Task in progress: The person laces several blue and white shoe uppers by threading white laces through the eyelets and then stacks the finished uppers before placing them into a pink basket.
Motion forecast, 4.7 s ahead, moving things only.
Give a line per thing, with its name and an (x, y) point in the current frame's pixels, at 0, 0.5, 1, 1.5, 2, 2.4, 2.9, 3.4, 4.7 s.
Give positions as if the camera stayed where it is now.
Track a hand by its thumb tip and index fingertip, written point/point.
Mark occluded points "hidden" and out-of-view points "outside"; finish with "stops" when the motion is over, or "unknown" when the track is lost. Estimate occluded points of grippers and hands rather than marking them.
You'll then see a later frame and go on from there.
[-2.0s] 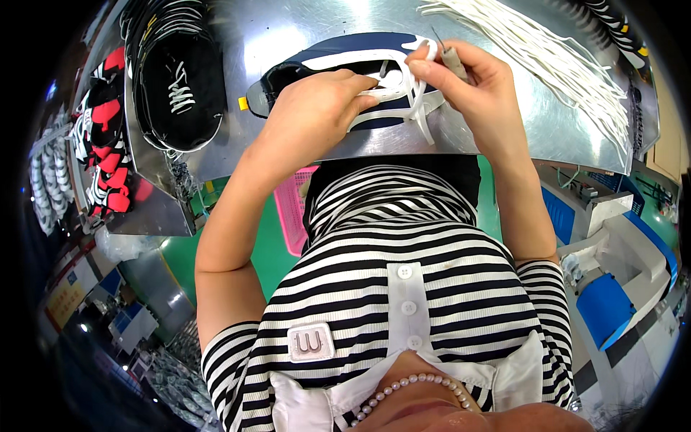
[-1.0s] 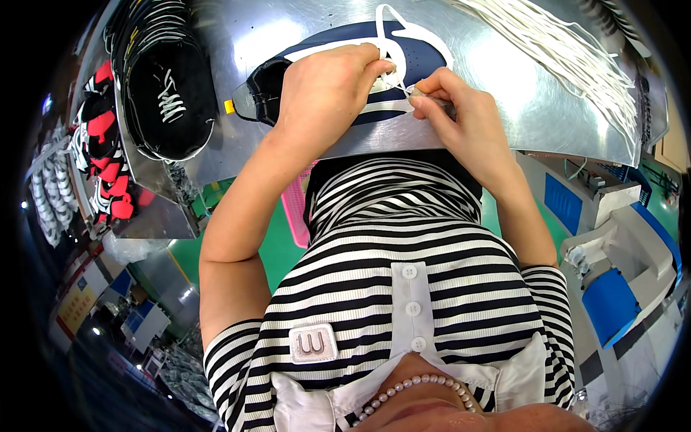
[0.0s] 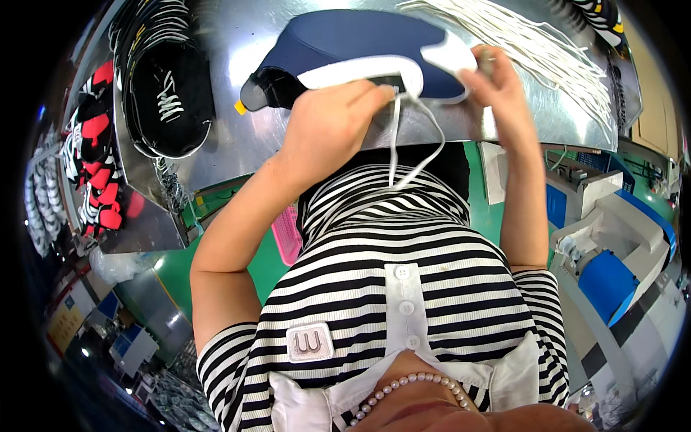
blue and white shoe upper: (362, 59) (339, 59) (353, 66) (445, 76) (418, 71) (375, 73) (374, 81) (377, 82) (377, 93)
white shoelace: (405, 124) (392, 113) (394, 110) (293, 39) (419, 68) (412, 79) (419, 104) (425, 103) (395, 73)
lacing hook tool: (486, 65) (458, 64) (457, 69) (533, 100) (524, 86) (461, 75) (434, 83) (449, 94) hidden
left hand: (377, 111)/(386, 94) (388, 88)/(381, 95) (372, 81)/(371, 78) (130, 65)/(125, 66) (418, 43)/(417, 32) (381, 78)/(369, 79) (407, 80)/(394, 79) (403, 86)/(395, 89) (290, 97)/(282, 67)
right hand: (463, 67)/(473, 53) (413, 82)/(432, 50) (418, 74)/(431, 59) (506, 80)/(505, 73) (483, 76)/(485, 64) (427, 74)/(426, 67) (414, 84)/(425, 66) (433, 92)/(438, 94) (426, 51)/(428, 42)

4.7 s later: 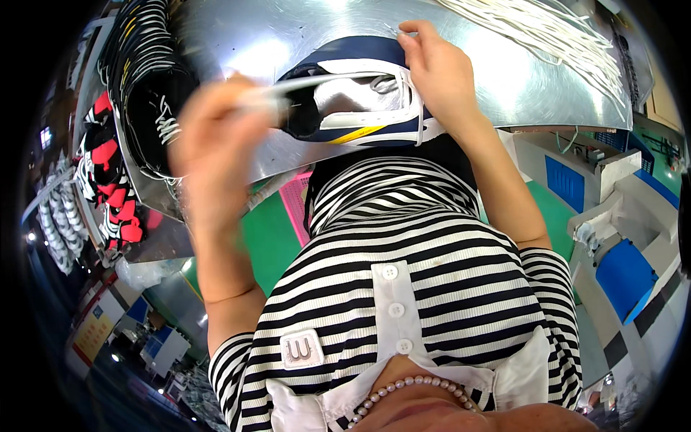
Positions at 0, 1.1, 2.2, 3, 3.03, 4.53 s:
blue and white shoe upper: (356, 92) (353, 87) (341, 95) (338, 104) (339, 105) (356, 95)
white shoelace: (340, 80) (382, 91) (375, 128) (374, 112) (374, 112) (398, 102)
lacing hook tool: hidden (409, 124) (389, 106) (385, 68) (387, 68) (447, 111)
left hand: (242, 130)/(231, 101) (378, 122)/(359, 106) (375, 141)/(367, 137) (360, 96)/(329, 73) (360, 94)/(329, 73) (369, 94)/(354, 65)
right hand: (399, 39)/(402, 28) (406, 128)/(416, 112) (379, 116)/(372, 103) (358, 80)/(356, 71) (360, 79)/(357, 69) (422, 111)/(435, 91)

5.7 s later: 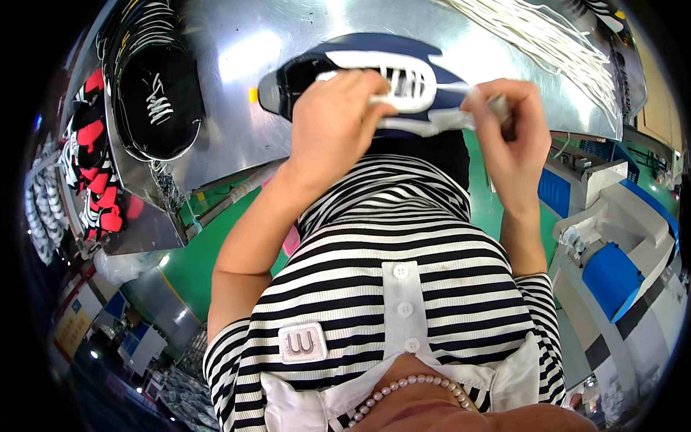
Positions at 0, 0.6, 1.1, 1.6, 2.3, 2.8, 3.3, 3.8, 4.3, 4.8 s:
blue and white shoe upper: (369, 78) (364, 47) (369, 49) (365, 60) (361, 64) (368, 64) (371, 67) (347, 68) (362, 72) (335, 83)
white shoelace: (412, 84) (401, 71) (417, 61) (403, 80) (414, 62) (409, 61) (412, 78) (393, 104) (396, 74) (372, 82)
lacing hook tool: (499, 110) (428, 91) (452, 98) (429, 152) (431, 123) (432, 105) (412, 90) (391, 76) (392, 58) (393, 41)
left hand: (388, 101)/(377, 83) (392, 82)/(381, 71) (398, 89)/(395, 80) (381, 77)/(377, 62) (395, 96)/(373, 80) (400, 94)/(376, 81) (392, 105)/(385, 93) (374, 106)/(376, 100) (380, 110)/(379, 96) (357, 74)/(321, 48)
right hand: (455, 115)/(461, 103) (397, 94)/(401, 93) (422, 88)/(434, 85) (404, 152)/(403, 142) (430, 55)/(438, 40) (426, 104)/(435, 104) (420, 111)/(430, 101) (390, 84)/(387, 67) unknown

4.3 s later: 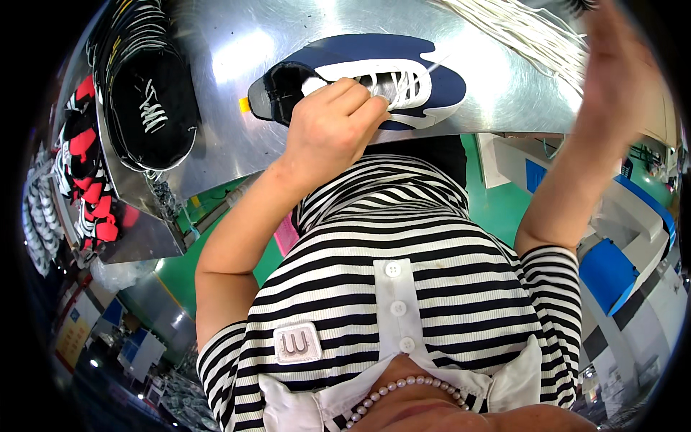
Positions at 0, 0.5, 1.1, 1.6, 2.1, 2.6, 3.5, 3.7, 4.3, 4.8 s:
blue and white shoe upper: (362, 78) (335, 89) (336, 89) (341, 91) (346, 92) (348, 93) (342, 94) (341, 92) (347, 92) (355, 92)
white shoelace: (404, 86) (373, 88) (373, 88) (378, 96) (383, 103) (389, 99) (378, 111) (381, 111) (393, 106) (393, 106)
lacing hook tool: (393, 63) (394, 46) (410, 81) (396, 75) (395, 71) (417, 66) (407, 90) (407, 89) (418, 96) (432, 86)
left hand: (380, 116)/(380, 102) (358, 81)/(319, 53) (356, 82)/(329, 60) (363, 89)/(338, 62) (373, 97)/(353, 60) (376, 87)/(349, 64) (368, 91)/(347, 72) (371, 92)/(348, 72) (373, 94)/(353, 69) (373, 88)/(359, 64)

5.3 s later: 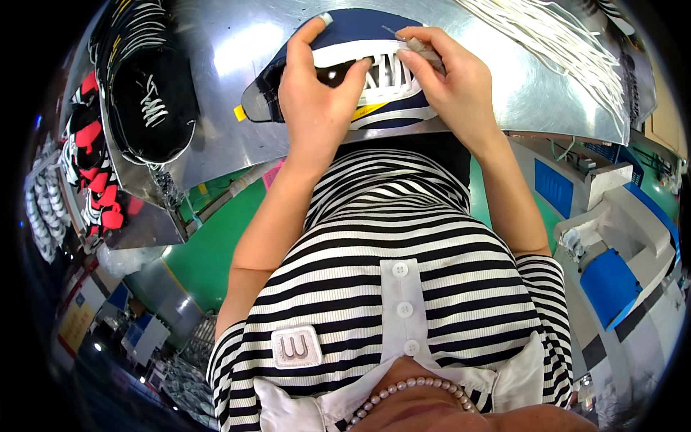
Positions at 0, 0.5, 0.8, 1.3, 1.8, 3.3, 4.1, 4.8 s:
blue and white shoe upper: (351, 70) (350, 72) (344, 72) (351, 65) (340, 70) (323, 73) (331, 88) (339, 99)
white shoelace: (389, 72) (373, 71) (366, 70) (371, 68) (361, 63) (351, 59) (351, 59) (370, 88)
lacing hook tool: (423, 52) (417, 70) (405, 63) (390, 121) (373, 108) (379, 102) (415, 57) (402, 39)
left hand: (367, 63)/(326, 25) (365, 76)/(346, 33) (342, 50)/(338, 32) (340, 58)/(321, 30) (318, 62)/(321, 37) (351, 97)/(333, 80) (357, 117)/(353, 97) (320, 158)/(299, 131)
right hand: (402, 51)/(404, 36) (399, 75)/(384, 53) (383, 79)/(373, 65) (379, 127)/(368, 114) (368, 113)/(355, 105) (378, 105)/(389, 97) (410, 60)/(412, 55) (409, 48)/(408, 37)

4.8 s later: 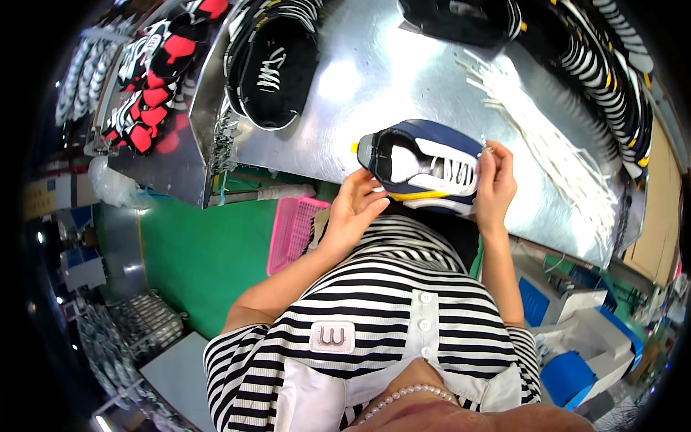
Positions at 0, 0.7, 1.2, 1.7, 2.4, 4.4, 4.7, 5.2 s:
blue and white shoe upper: (421, 167) (315, 130) (288, 88) (313, 107) (305, 106) (237, 347) (251, 315) (276, 287)
white shoelace: (448, 171) (306, 138) (280, 87) hidden hidden (235, 346) (251, 313) (275, 288)
stack of laced shoe uppers: (272, 38) (272, 38) (276, 5) (293, 21) (291, 19) (237, 280) (263, 264) (281, 252)
left hand: (384, 203)/(376, 174) (387, 125)/(372, 90) (323, 26)/(292, 33) (335, 35)/(315, 41) (333, 33)/(311, 38) (234, 311)/(235, 310) (256, 283)/(252, 283) (289, 258)/(284, 262)
right hand: (483, 155)/(485, 147) (494, 142)/(496, 135) outside outside outside (247, 217)/(236, 196) (285, 214)/(280, 192) (296, 211)/(287, 200)

